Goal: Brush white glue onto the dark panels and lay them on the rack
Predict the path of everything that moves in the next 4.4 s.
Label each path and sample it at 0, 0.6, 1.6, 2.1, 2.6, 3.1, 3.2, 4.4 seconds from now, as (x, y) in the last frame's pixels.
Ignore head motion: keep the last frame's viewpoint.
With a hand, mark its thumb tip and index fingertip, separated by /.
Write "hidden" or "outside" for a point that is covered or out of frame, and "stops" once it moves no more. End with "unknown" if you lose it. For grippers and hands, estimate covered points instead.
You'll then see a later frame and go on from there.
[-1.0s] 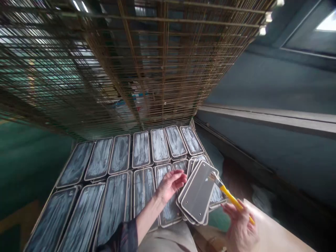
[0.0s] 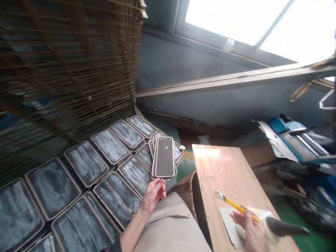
yellow-handled brush: (235, 205) (271, 245) (261, 241) (271, 251) outside outside (265, 244) (241, 210)
left hand: (163, 181)/(163, 184) (179, 189)/(177, 187) (181, 186)/(179, 184) (182, 188)/(181, 186) (179, 188)/(176, 189) (174, 185)/(171, 192) (173, 187)/(169, 195) (163, 188)/(162, 193)
right hand: (245, 208)/(240, 206) (279, 250)/(274, 248) (262, 243)/(257, 240) outside outside outside outside/(269, 251) (251, 215)/(247, 212)

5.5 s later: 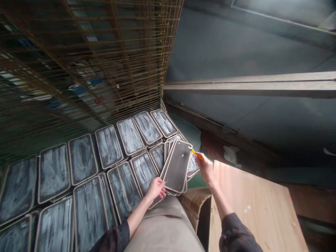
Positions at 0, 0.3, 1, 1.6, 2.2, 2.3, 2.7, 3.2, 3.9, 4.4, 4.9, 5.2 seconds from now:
yellow-handled brush: (196, 154) (194, 148) (183, 189) (192, 149) (184, 145) (182, 148) (175, 180) (178, 163) (190, 151) (186, 155) (181, 171) (190, 157)
right hand: (197, 158)/(196, 155) (195, 152)/(193, 150) (188, 191)/(185, 190) (193, 152)/(192, 151) (186, 147)/(184, 146) (183, 152)/(182, 151) (179, 182)/(177, 183) (182, 166)/(180, 165) (193, 154)/(192, 153) (188, 157)/(187, 156) (185, 175)/(182, 174) (193, 161)/(192, 160)

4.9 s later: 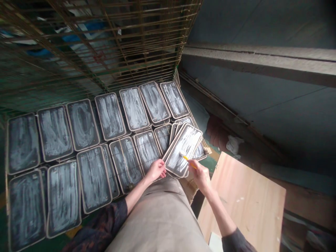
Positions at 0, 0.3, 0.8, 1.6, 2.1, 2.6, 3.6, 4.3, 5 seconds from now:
yellow-handled brush: (188, 160) (202, 148) (190, 172) (188, 159) (203, 153) (234, 162) (228, 159) (207, 144) (200, 147)
dark panel with beige border: (183, 150) (183, 150) (182, 150) (183, 151) (186, 152) (203, 141) (175, 97) stops
dark panel with beige border: hidden hidden hidden hidden hidden (179, 157) (179, 157) (180, 149) (180, 150)
left hand: (168, 164)/(164, 166) (168, 165)/(164, 166) (168, 165)/(164, 166) (168, 165)/(164, 167) (171, 167)/(172, 164) (187, 144)/(191, 136) (178, 111)/(173, 107) (166, 155)/(164, 155) (164, 162)/(162, 161)
right hand: (192, 166)/(188, 163) (205, 154)/(203, 151) (192, 179)/(189, 174) (193, 164)/(190, 160) (207, 159)/(205, 155) (238, 166)/(236, 162) (232, 164)/(229, 162) (209, 150)/(206, 147) (203, 150)/(201, 148)

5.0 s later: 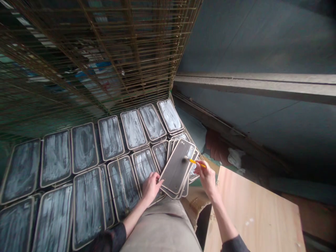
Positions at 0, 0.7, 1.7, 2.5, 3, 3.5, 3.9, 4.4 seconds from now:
yellow-handled brush: (195, 162) (203, 164) (195, 161) (192, 168) (193, 167) (193, 166) (194, 166) (197, 161)
left hand: (162, 180)/(159, 180) (186, 144)/(185, 146) (154, 185)/(155, 190) (151, 208)/(152, 210) (150, 223)/(151, 223) (148, 216)/(153, 216) (148, 212)/(153, 215) (159, 185)/(155, 189)
right hand: (197, 165)/(196, 163) (206, 169)/(204, 165) (198, 166)/(197, 162) (195, 174)/(195, 169) (195, 173)/(195, 168) (196, 172)/(196, 168) (197, 171)/(197, 167) (199, 164)/(197, 161)

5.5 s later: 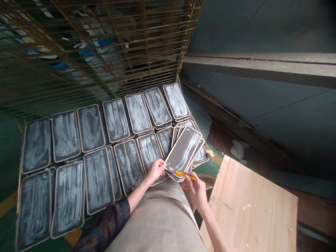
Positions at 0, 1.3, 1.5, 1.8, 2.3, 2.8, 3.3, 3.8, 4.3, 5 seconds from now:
yellow-handled brush: (182, 174) (184, 149) (176, 167) (185, 159) (195, 139) (202, 146) (191, 173) (195, 169) (198, 159) (203, 139)
right hand: (187, 178)/(185, 175) (186, 154)/(183, 152) (179, 172)/(177, 169) (192, 160)/(190, 159) (198, 145)/(196, 142) (204, 151)/(203, 149) (194, 178)/(192, 175) (200, 170)/(198, 169) (204, 161)/(202, 160) (204, 146)/(203, 143)

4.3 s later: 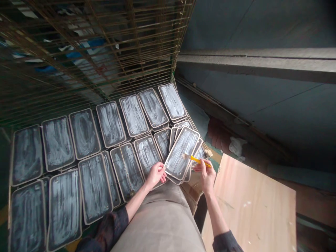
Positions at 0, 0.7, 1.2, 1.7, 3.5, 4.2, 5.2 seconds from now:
yellow-handled brush: (197, 160) (201, 140) (198, 149) (196, 158) (224, 220) outside outside
dark panel with beige border: (182, 153) (182, 154) (186, 155) (168, 159) hidden hidden hidden
left hand: (167, 167)/(165, 169) (168, 166)/(164, 168) (171, 168)/(173, 164) (137, 182)/(142, 176) unknown
right hand: (203, 162)/(201, 160) (202, 147)/(201, 143) unknown

